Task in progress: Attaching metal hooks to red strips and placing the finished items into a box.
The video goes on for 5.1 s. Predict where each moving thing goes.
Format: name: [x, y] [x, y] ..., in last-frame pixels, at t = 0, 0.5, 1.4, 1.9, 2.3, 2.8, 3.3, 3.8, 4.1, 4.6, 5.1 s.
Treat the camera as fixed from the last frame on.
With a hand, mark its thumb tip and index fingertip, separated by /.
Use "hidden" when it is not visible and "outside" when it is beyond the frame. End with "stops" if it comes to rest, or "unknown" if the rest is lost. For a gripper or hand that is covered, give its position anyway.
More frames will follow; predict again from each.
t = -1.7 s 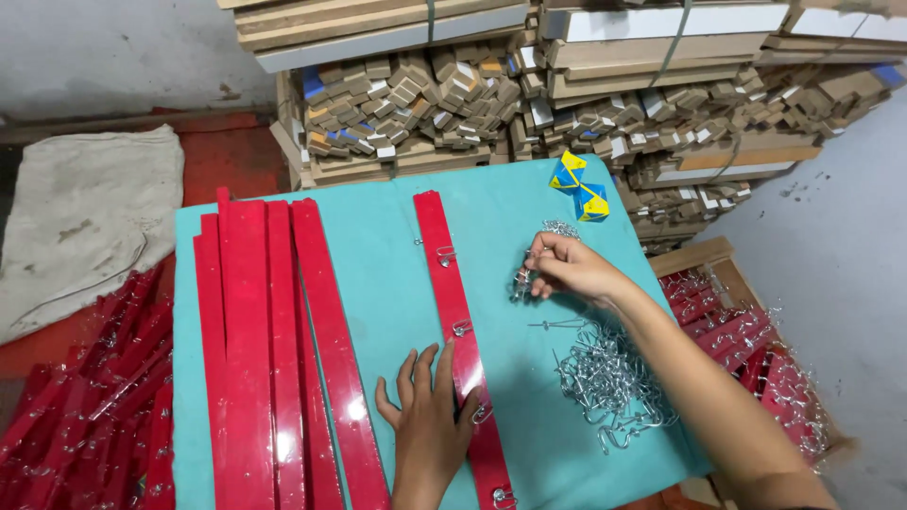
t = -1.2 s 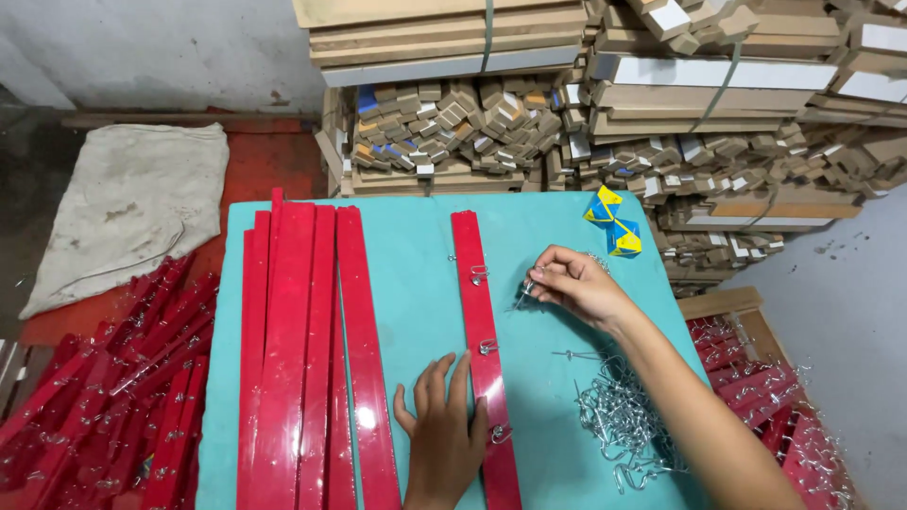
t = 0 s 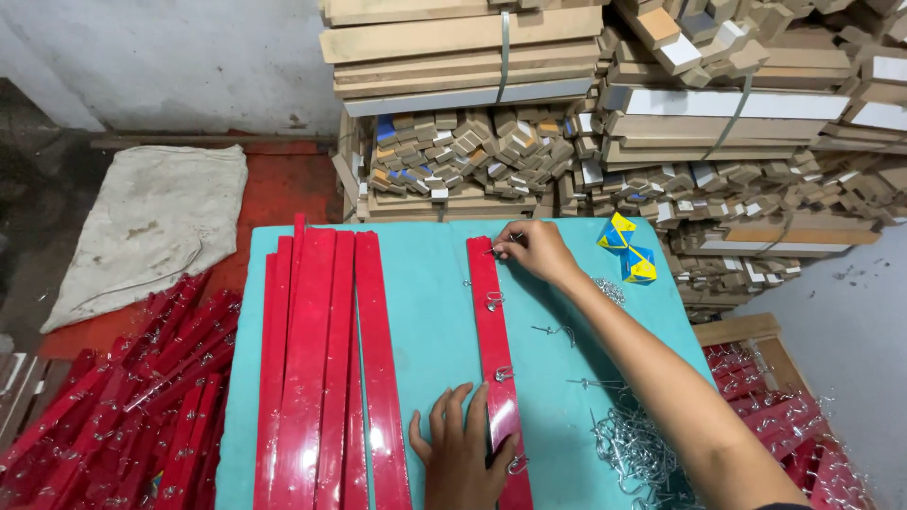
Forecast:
red strip with metal hooks: [499, 377] [499, 377] [499, 377] [499, 377] [499, 377] [507, 383] [535, 398] [633, 421] [728, 464] [838, 509] [882, 447]
metal screw hook: [497, 251] [502, 253] [496, 252] [490, 244] [485, 237] [534, 249] [593, 264] [666, 282] [768, 324] hidden hidden
left hand: [512, 437]/[487, 389] [520, 442]/[486, 394] [518, 440]/[485, 392] [518, 439]/[483, 392] [529, 437]/[476, 377] [523, 437]/[486, 383] [522, 433]/[503, 384] [568, 461]/[565, 417] [648, 496]/[648, 446] outside/[739, 497] [892, 501]/[838, 426]
right hand: [497, 246]/[495, 250] [497, 245]/[498, 248] [502, 245]/[497, 250] [490, 245]/[494, 253] [467, 259]/[497, 247] [485, 202]/[489, 208] [531, 181]/[518, 192] [660, 270]/[680, 248] [775, 309]/[775, 292] [900, 391]/[904, 385] outside

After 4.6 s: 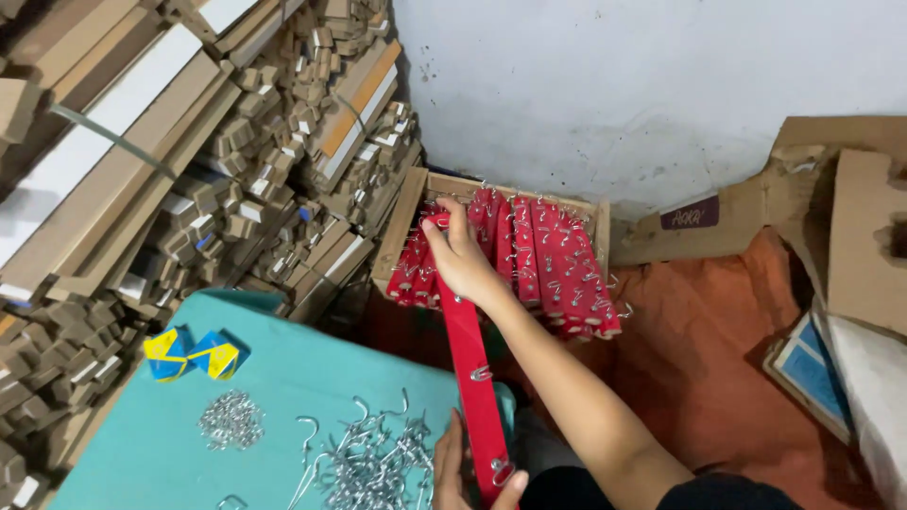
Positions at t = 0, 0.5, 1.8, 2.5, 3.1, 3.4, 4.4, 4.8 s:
red strip with metal hooks: [475, 364] [491, 235] [454, 253] [455, 249] [441, 234] [441, 234] hidden hidden
left hand: [524, 473]/[450, 412] [513, 276]/[462, 252] [446, 289]/[425, 273] [450, 273]/[427, 262] [437, 275]/[410, 269] [462, 266]/[444, 250] outside outside
right hand: [429, 224]/[438, 202] [472, 130]/[479, 137] [470, 194]/[466, 187] [470, 202]/[477, 192] [477, 203]/[470, 197] [457, 222]/[444, 220] outside outside

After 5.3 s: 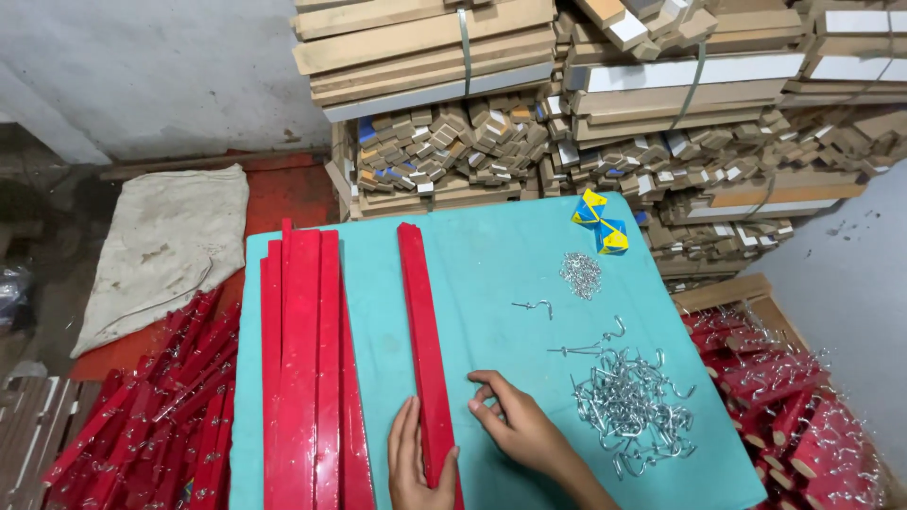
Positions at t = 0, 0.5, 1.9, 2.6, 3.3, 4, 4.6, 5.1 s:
plain red strip: [428, 361] [471, 333] [512, 351] [507, 339] [507, 348] stops
small metal screw eye: hidden hidden [571, 276] [492, 253] [491, 251] [491, 249] [493, 255] [489, 259]
left hand: [454, 446]/[414, 401] [495, 436]/[461, 369] [508, 375]/[471, 334] [509, 317]/[487, 275] stops
right hand: [472, 404]/[467, 381] [474, 379]/[476, 359] [576, 282]/[572, 277] [494, 254]/[494, 253] [496, 257]/[502, 258] [504, 257]/[490, 251] [496, 258]/[500, 259] [492, 259]/[501, 262]

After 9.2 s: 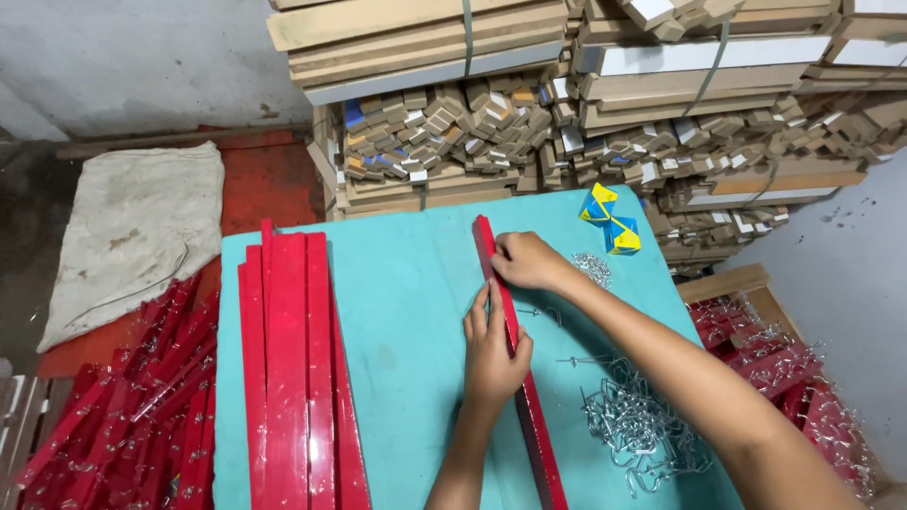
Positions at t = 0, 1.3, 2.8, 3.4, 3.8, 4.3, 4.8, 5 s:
plain red strip: [519, 360] [511, 336] stops
small metal screw eye: hidden [579, 317] [548, 443] [538, 442] [535, 444] [537, 437] stops
left hand: [518, 334]/[494, 284] [545, 399]/[506, 332] [561, 477]/[525, 408] [554, 485]/[527, 406] [553, 484]/[526, 406] [558, 478]/[528, 403] [560, 475]/[528, 403] [552, 479]/[527, 403]
right hand: [492, 259]/[504, 264] [589, 313]/[598, 313] [558, 446]/[555, 444] [546, 451]/[549, 449] [538, 462]/[540, 445] [539, 437]/[558, 450] [544, 440]/[547, 443] [538, 439]/[554, 452]

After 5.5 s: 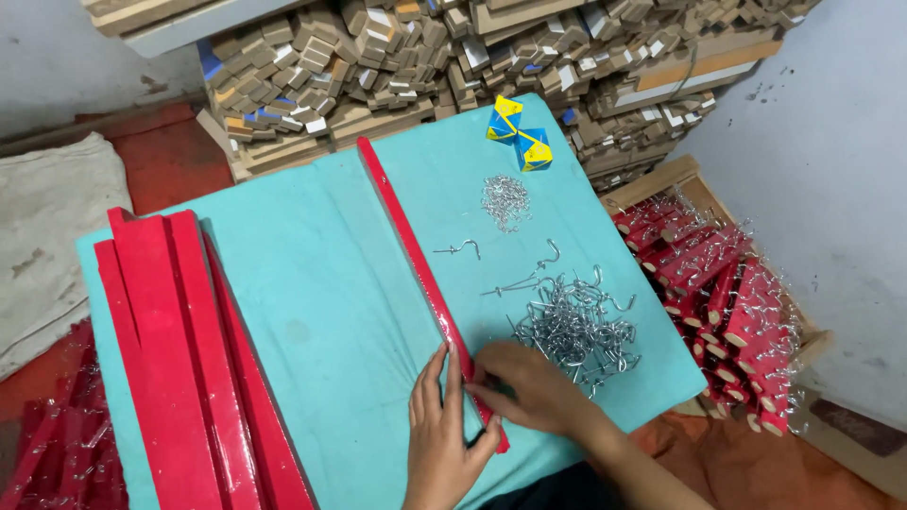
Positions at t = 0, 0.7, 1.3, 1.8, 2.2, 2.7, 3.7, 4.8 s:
plain red strip: [427, 283] [429, 291] [430, 293] [429, 293] [428, 290] [429, 290] [427, 291] [406, 298]
metal screw hook: [458, 248] [458, 248] [458, 248] [458, 248] [458, 248] [458, 248] [458, 248] [477, 394]
small metal screw eye: [384, 180] [385, 184] [385, 185] [384, 185] [383, 183] [385, 182] [382, 183] [342, 211]
left hand: [496, 417]/[457, 353] [493, 421]/[457, 353] [500, 417]/[456, 353] [499, 415]/[455, 353] [499, 418]/[455, 354] [498, 418]/[456, 354] [494, 426]/[452, 356] [500, 457]/[447, 374]
right hand: [468, 387]/[482, 388] [470, 389]/[488, 391] [475, 390]/[480, 392] [479, 394]/[468, 391] [465, 388]/[488, 389] [477, 387]/[476, 390] [460, 383]/[478, 400] [489, 393]/[469, 384]

